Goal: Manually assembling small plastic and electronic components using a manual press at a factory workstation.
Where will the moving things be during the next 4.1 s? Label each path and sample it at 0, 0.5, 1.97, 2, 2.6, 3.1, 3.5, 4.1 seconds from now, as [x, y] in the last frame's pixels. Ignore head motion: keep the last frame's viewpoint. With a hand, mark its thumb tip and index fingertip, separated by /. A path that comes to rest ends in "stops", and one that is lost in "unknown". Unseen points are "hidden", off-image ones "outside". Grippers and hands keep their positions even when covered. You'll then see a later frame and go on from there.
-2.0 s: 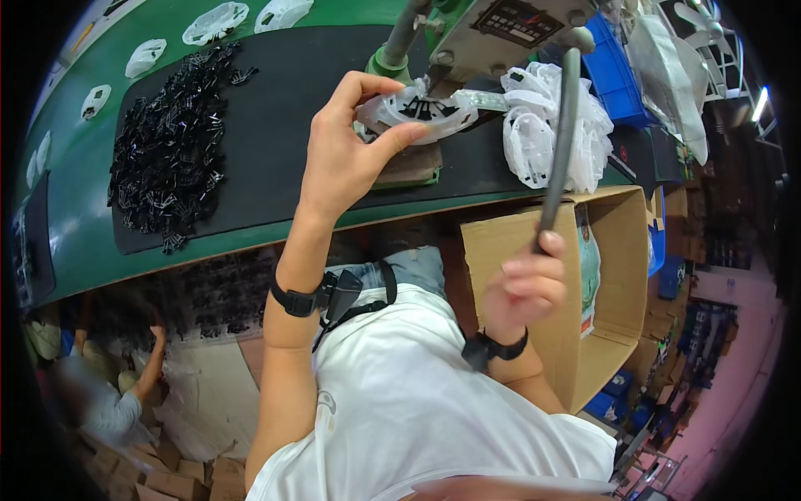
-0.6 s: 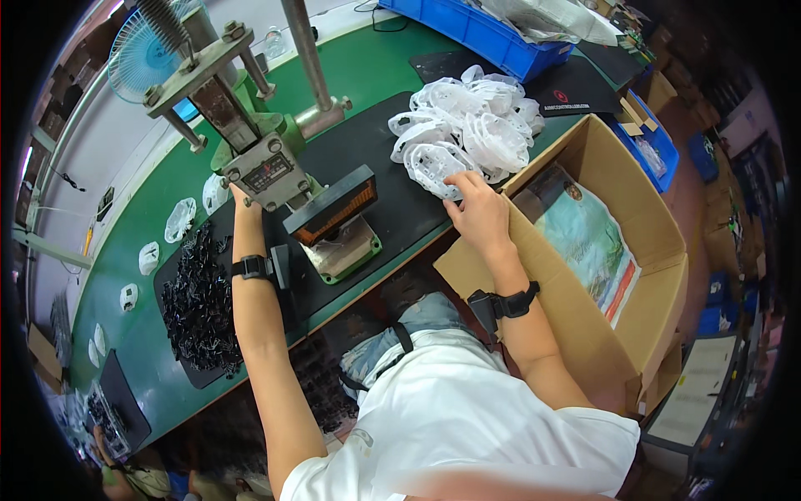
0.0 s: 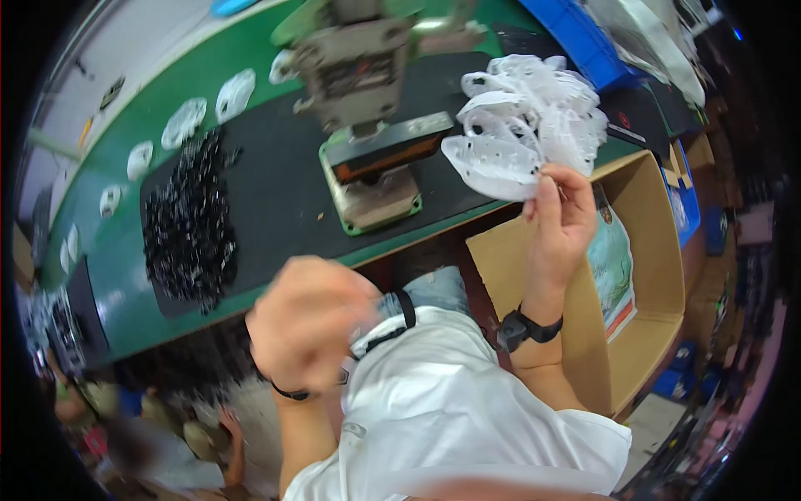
white plastic shell: [496, 167] [413, 238] [284, 269] [286, 268] [335, 229] [345, 264] [342, 261] [348, 254]
black plastic clip: hidden hidden [229, 178] [234, 185] [335, 242] [347, 245] [344, 268] [349, 252]
left hand: [358, 318]/[359, 305] [492, 450]/[514, 428] [270, 283]/[257, 300] [268, 284]/[258, 300] [354, 270]/[336, 276] [368, 290]/[321, 251] [361, 271]/[316, 257] [366, 261]/[320, 247]
right hand: [540, 181]/[542, 171] [441, 236]/[443, 221] [244, 177]/[247, 167] [248, 187]/[250, 176] [347, 242]/[337, 231] [371, 245]/[358, 231] [353, 254]/[358, 241] [361, 240]/[365, 231]

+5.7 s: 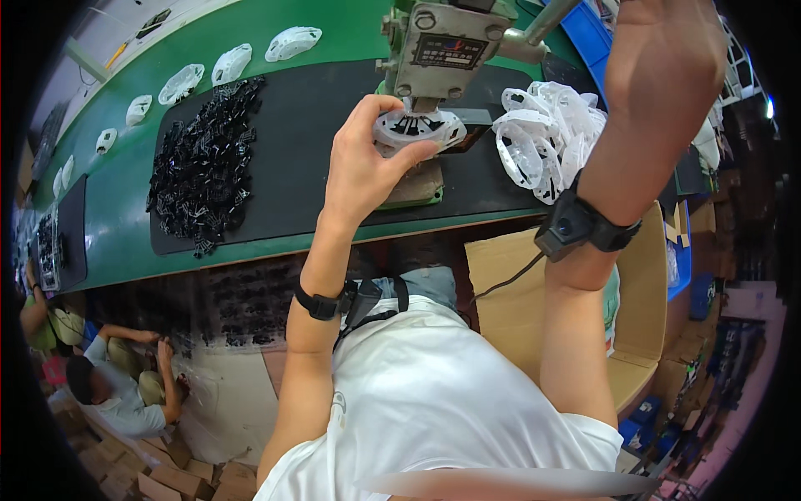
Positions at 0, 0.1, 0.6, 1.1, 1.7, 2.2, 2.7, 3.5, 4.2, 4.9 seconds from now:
white plastic shell: [419, 130] [422, 131] [417, 137] [416, 138] [404, 165] hidden hidden [328, 33] stops
black plastic clip: [414, 125] [418, 125] [420, 131] [420, 135] [396, 162] hidden hidden hidden hidden hidden
metal press lever with red knob: [553, 15] [564, 21] [614, 128] [547, 159] [581, 17] outside stops
white earbud: hidden hidden hidden hidden hidden hidden hidden [501, 243] [501, 225] hidden
left hand: [434, 147]/[401, 114] [436, 148]/[403, 114] [436, 155]/[400, 110] [436, 153]/[403, 112] [398, 178]/[365, 140] [268, 208]/[247, 171] unknown

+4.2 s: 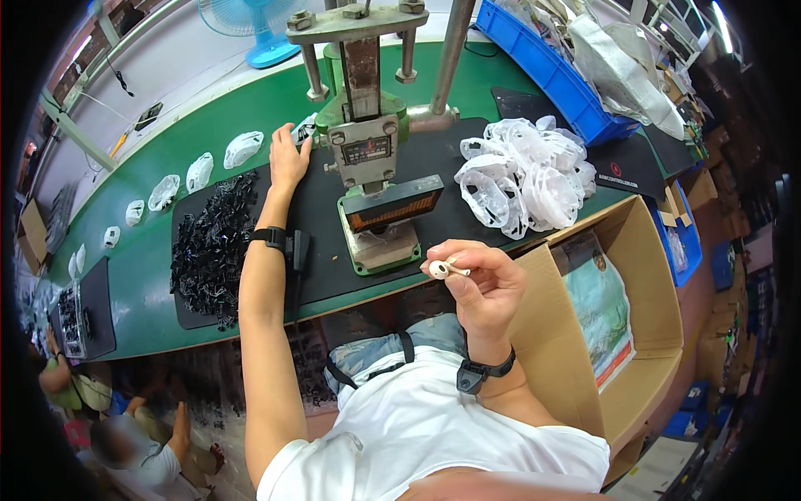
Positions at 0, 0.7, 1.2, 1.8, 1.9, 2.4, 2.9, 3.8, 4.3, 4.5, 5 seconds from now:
white plastic shell: [304, 130] [301, 131] [302, 132] [297, 134] [299, 133] [297, 132] [295, 133] [279, 134] [251, 151] stops
white plastic shell: [486, 195] [486, 195] [486, 195] [486, 195] [486, 195] [486, 195] [486, 195] [486, 195] [488, 198] [487, 197] [418, 302]
left hand: [308, 141]/[292, 125] [312, 140]/[293, 127] [312, 139]/[294, 128] [309, 140]/[291, 130] [309, 140]/[292, 129] [308, 140]/[292, 129] [288, 128]/[289, 138] [283, 149]/[267, 133] [302, 218]/[294, 198] [331, 283]/[326, 264] [388, 337]/[366, 285]
right hand: [444, 280]/[448, 260] [671, 430]/[675, 442] [665, 456]/[661, 460] [609, 476]/[661, 466] [611, 474]/[657, 469] [670, 410]/[660, 438] [437, 256]/[435, 255] [603, 415]/[633, 372] [490, 229]/[498, 207] [480, 226]/[487, 209] [451, 310]/[447, 290]

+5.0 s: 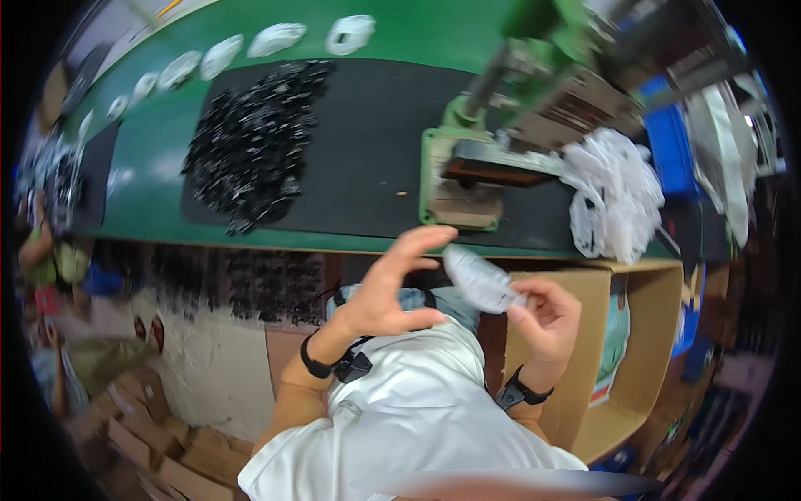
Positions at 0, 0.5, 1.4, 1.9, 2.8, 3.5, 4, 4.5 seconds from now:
white plastic shell: [482, 281] [322, 300] [334, 243] [408, 255] [453, 260] [498, 187] [496, 165] [492, 165]
black plastic clip: hidden hidden [391, 221] [422, 250] [447, 265] [490, 184] [494, 156] [491, 155]
metal press lever with red knob: [722, 76] [722, 76] [722, 76] [722, 76] [722, 76] [722, 76] [722, 76] [660, 99]
left hand: [443, 311]/[438, 244] [316, 324]/[316, 305] [329, 256]/[322, 242] [425, 275]/[415, 228] [437, 277]/[446, 246] [480, 206]/[473, 163] [483, 181]/[474, 144] [480, 178]/[473, 142]
right hand: [512, 302]/[516, 279] [314, 149]/[320, 139] [387, 216]/[383, 194] [433, 245]/[440, 230] [459, 260]/[468, 241] [506, 185]/[518, 168] [679, 156]/[704, 142] unknown

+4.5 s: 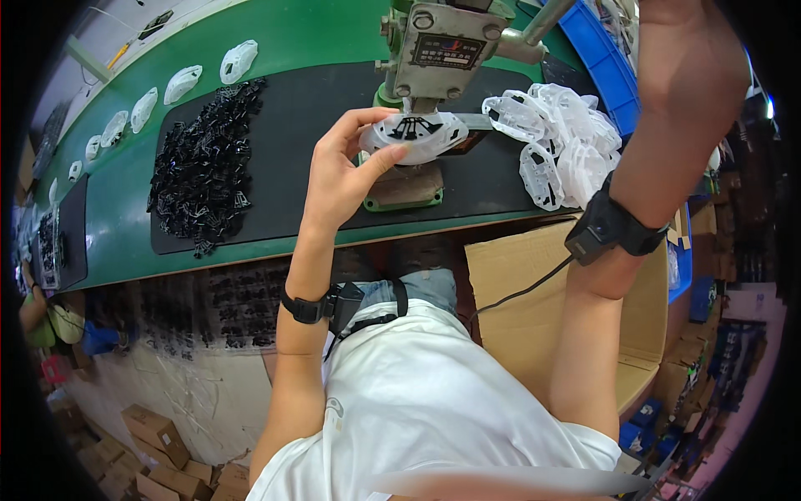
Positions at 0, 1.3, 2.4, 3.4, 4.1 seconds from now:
white plastic shell: [414, 135] [404, 146] [279, 50] [266, 60] [266, 60]
white plastic shell: hidden hidden [581, 175] [559, 157] [480, 208]
metal press lever with red knob: [551, 15] [572, 136] [537, 14] stops
left hand: [406, 151]/[393, 119] [396, 163]/[388, 129] [288, 53]/[268, 33] [344, 226]/[343, 212] [422, 259]/[424, 203]

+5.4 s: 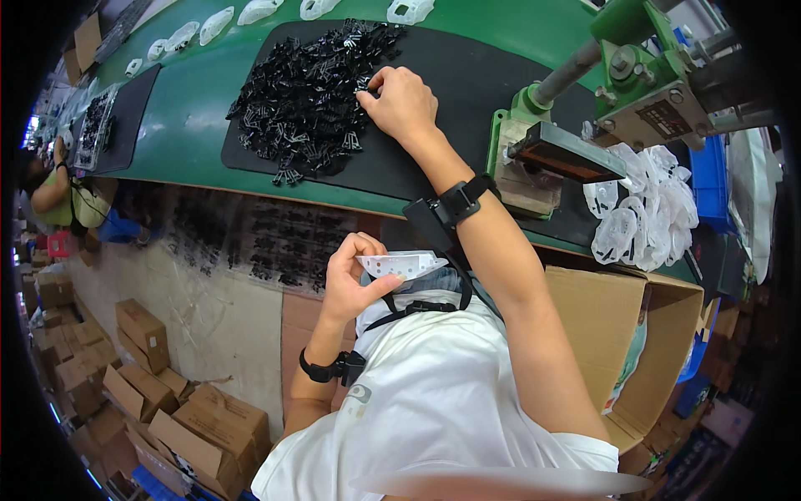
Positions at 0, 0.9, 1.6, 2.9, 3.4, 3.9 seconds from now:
white plastic shell: [402, 264] [456, 224] [477, 223] [484, 222] stops
black plastic clip: [364, 88] [456, 236] [460, 255] [518, 239] [512, 233] [492, 233]
left hand: [399, 279]/[372, 261] [453, 254]/[443, 217] [459, 248]/[474, 211] [484, 254]/[476, 206] [492, 260]/[479, 206] [485, 252]/[481, 212]
right hand: [362, 96]/[378, 89] [476, 234]/[492, 205] [474, 272]/[474, 245] [516, 240]/[533, 218] [516, 233]/[534, 220] [505, 233]/[519, 223]

